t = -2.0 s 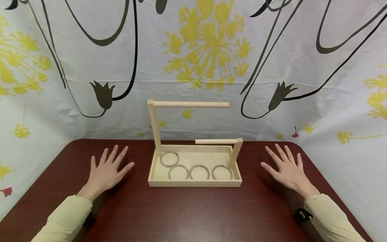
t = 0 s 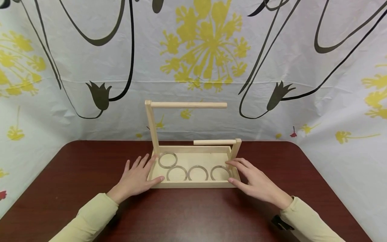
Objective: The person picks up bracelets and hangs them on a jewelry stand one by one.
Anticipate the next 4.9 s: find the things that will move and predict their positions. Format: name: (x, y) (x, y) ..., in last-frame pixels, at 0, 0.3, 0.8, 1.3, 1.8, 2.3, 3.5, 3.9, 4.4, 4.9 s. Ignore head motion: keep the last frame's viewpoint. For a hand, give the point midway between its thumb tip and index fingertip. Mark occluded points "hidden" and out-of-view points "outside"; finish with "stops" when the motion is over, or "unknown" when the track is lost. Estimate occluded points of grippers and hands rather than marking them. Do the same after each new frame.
translucent pinkish bangle bracelet: (221, 174) (221, 174) (221, 174) (221, 174) (221, 174) (216, 173) (214, 169) (213, 169) (207, 171) (203, 171)
right hand: (230, 172) (223, 172) (217, 174) (214, 177) (213, 174) (212, 172) (214, 171) (213, 171) (208, 170) (205, 170)

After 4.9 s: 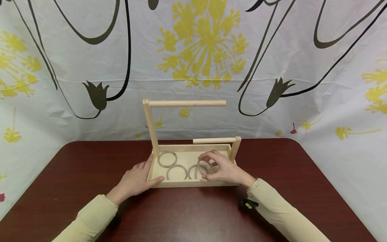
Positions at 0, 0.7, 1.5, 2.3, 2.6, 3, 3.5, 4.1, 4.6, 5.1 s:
translucent pinkish bangle bracelet: (203, 170) (205, 173) (211, 171) (219, 157) (223, 155) (225, 155) (227, 150) (230, 140) (234, 126) (230, 113)
right hand: (204, 168) (205, 173) (209, 172) (218, 157) (223, 155) (228, 154) (231, 150) (234, 140) (237, 126) (234, 111)

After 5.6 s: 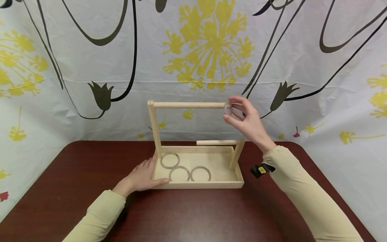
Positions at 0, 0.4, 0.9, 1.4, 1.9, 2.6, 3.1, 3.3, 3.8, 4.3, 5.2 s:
translucent pinkish bangle bracelet: (228, 110) (220, 110) (214, 110) (207, 112) (197, 112) (179, 111) (169, 109) stops
right hand: (230, 107) (223, 108) (216, 109) (209, 110) (199, 109) (181, 109) (170, 108) (169, 108) (177, 109) (182, 128) (180, 157)

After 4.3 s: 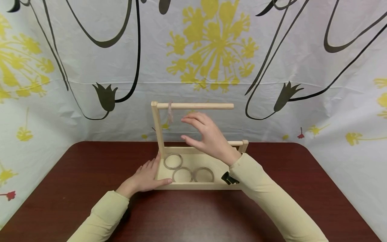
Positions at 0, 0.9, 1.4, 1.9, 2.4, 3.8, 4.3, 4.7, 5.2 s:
translucent pinkish bangle bracelet: (203, 175) (203, 175) (203, 175) (203, 175) (203, 175) (202, 172) (201, 171) (201, 172) (196, 171)
right hand: (185, 129) (183, 158) (186, 166) (196, 174) (200, 176) (201, 169) (200, 173) (199, 173) (195, 171)

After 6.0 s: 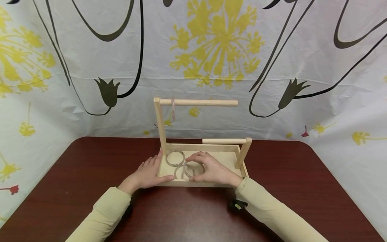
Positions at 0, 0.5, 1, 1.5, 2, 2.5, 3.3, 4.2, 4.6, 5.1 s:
translucent pinkish bangle bracelet: (191, 171) (193, 170) (202, 168) (213, 161) (220, 151) (227, 145) (238, 130) (242, 112) (237, 107) (228, 109)
right hand: (191, 170) (191, 170) (198, 169) (211, 162) (218, 152) (226, 144) (239, 129) (244, 109) (239, 105) (231, 104)

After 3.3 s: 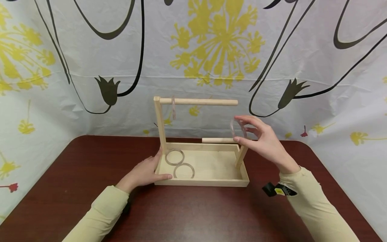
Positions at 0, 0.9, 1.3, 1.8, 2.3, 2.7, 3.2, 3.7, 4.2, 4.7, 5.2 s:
translucent pinkish bangle bracelet: (238, 129) (242, 111) (237, 107) (228, 108) (222, 109) (217, 108) (213, 108) (205, 109) (196, 108) (188, 109) (183, 108)
right hand: (239, 129) (244, 108) (238, 105) (231, 104) (225, 104) (221, 104) (216, 103) (209, 103) (198, 104) (189, 105) (185, 105)

